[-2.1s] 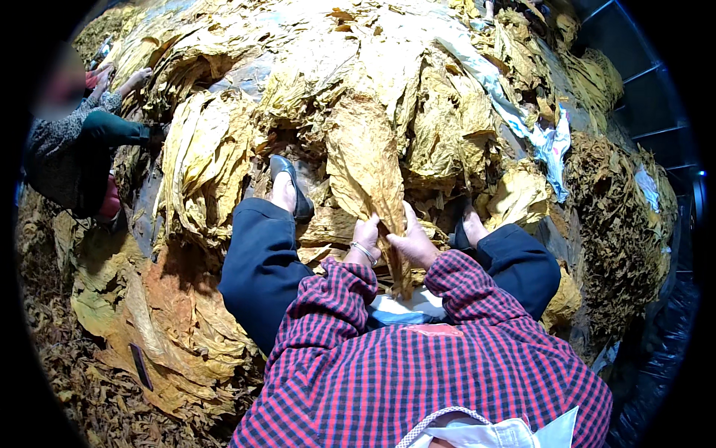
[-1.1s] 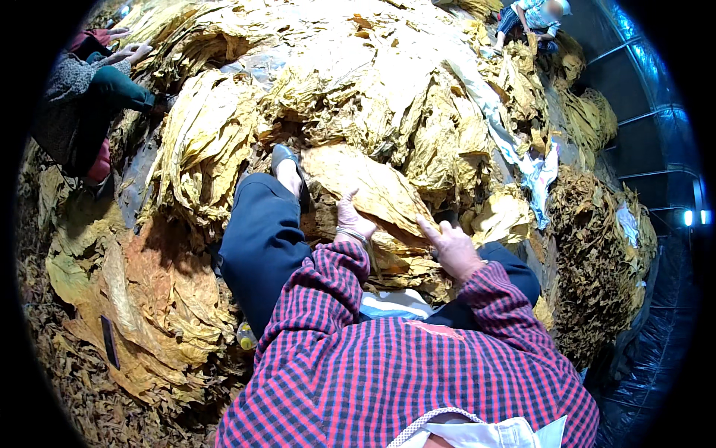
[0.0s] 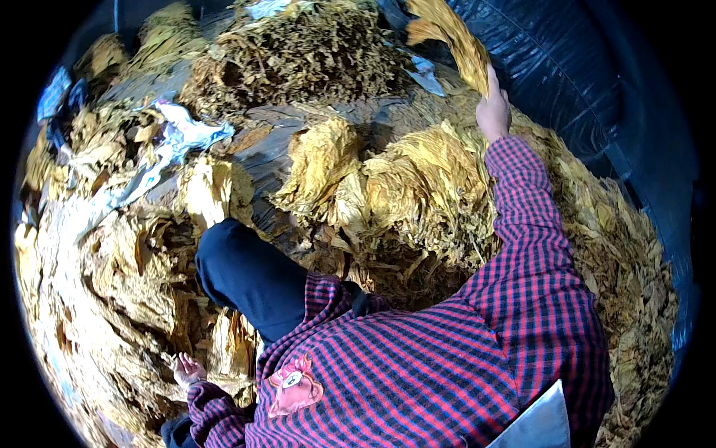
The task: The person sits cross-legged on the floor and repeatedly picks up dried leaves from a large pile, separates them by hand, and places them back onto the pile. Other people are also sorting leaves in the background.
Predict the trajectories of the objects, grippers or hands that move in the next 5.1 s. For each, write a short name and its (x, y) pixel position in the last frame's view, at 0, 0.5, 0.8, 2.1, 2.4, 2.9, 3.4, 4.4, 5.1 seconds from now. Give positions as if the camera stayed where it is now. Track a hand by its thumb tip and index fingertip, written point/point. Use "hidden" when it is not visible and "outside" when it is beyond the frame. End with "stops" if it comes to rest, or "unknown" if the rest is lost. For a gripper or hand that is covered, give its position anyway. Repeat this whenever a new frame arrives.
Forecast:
bunch of golden dried leaves: (453, 39) (454, 147) (455, 149) (482, 121) (455, 152) (405, 167) hidden hidden hidden
narrow brown dried leaf: hidden hidden hidden hidden hidden hidden hidden (199, 431) (223, 397)
left hand: (174, 358)/(176, 354) (173, 344)/(176, 340) (170, 342)/(173, 338) (168, 341)/(171, 337) (170, 342)/(173, 339) (194, 343)/(198, 344) (227, 362)/(228, 363) (182, 443)/(171, 433) (183, 413)/(177, 400)
right hand: (482, 101)/(485, 73) (471, 192)/(478, 178) (486, 179)/(487, 169) (500, 165)/(506, 153) (474, 178)/(495, 176) (427, 146)/(431, 139) (127, 272)/(125, 269) (117, 307)/(118, 304) (128, 312)/(132, 309)

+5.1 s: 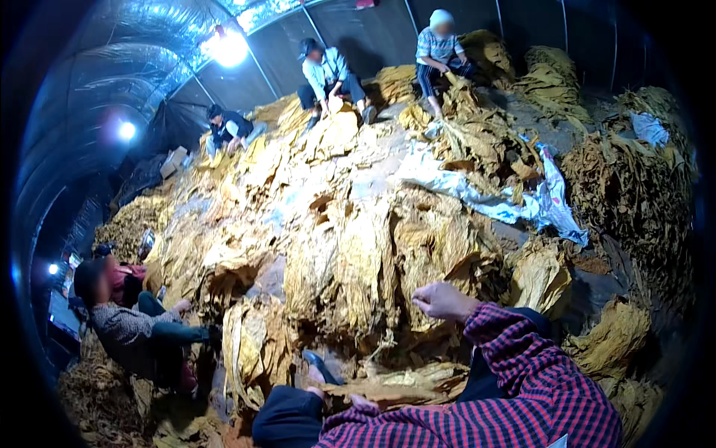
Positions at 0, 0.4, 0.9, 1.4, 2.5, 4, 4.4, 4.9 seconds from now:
left hand: (339, 361)/(349, 353) (370, 374)/(377, 375) (322, 357)/(325, 360) (408, 353)/(409, 356) (265, 301)/(290, 258) (291, 294)/(313, 244) (273, 304)/(295, 251) (273, 304)/(295, 251)
right hand: (415, 302)/(419, 301) (417, 306)/(419, 303) (419, 312)/(420, 309) (429, 363)/(432, 358) (431, 390)/(431, 384) (398, 363)/(396, 358) (400, 369)/(399, 362) (407, 373)/(405, 367)

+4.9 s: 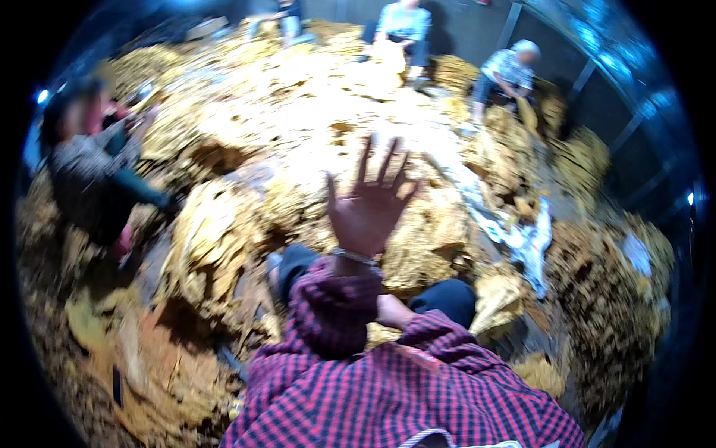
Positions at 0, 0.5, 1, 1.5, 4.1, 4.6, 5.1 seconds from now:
pale yellow dried leaf: hidden hidden hidden hidden hidden (361, 197) (389, 186)
left hand: (327, 169)/(374, 136) (286, 167)/(320, 134) (283, 169)/(317, 137) (412, 304)/(412, 305) (370, 293)/(368, 292) (350, 241)/(346, 240) (404, 232)/(401, 232)
right hand: (362, 312)/(361, 306) (372, 312)/(371, 307) (375, 313)/(375, 310) (369, 329)/(369, 327) unknown

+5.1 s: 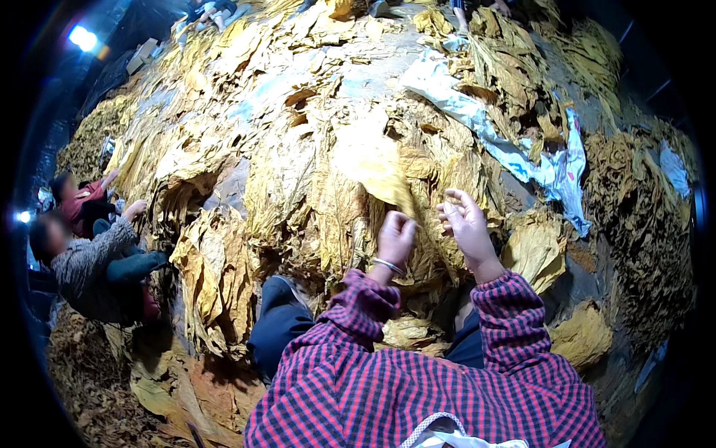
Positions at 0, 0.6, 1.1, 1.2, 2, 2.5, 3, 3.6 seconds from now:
pale yellow dried leaf: (375, 166) (436, 170) (436, 171) (436, 171) (445, 174) (417, 154) (422, 188) (452, 184)
broad tan dried leaf: (341, 196) (341, 196) (338, 185) (339, 185) (368, 193) (379, 205) (382, 206) hidden
left hand: (411, 223)/(408, 223) (354, 249)/(338, 246) (352, 249)/(334, 246) (354, 253)/(341, 249) (376, 249)/(371, 252) (406, 258)/(406, 253) (420, 255)/(420, 249) (358, 252)/(343, 248)
right hand: (446, 205)/(445, 197) (458, 196)/(457, 199) (455, 202)/(456, 203) (454, 202)/(455, 203) (469, 196)/(461, 196) (448, 218)/(441, 215) (448, 216)/(444, 209) (470, 196)/(464, 194)

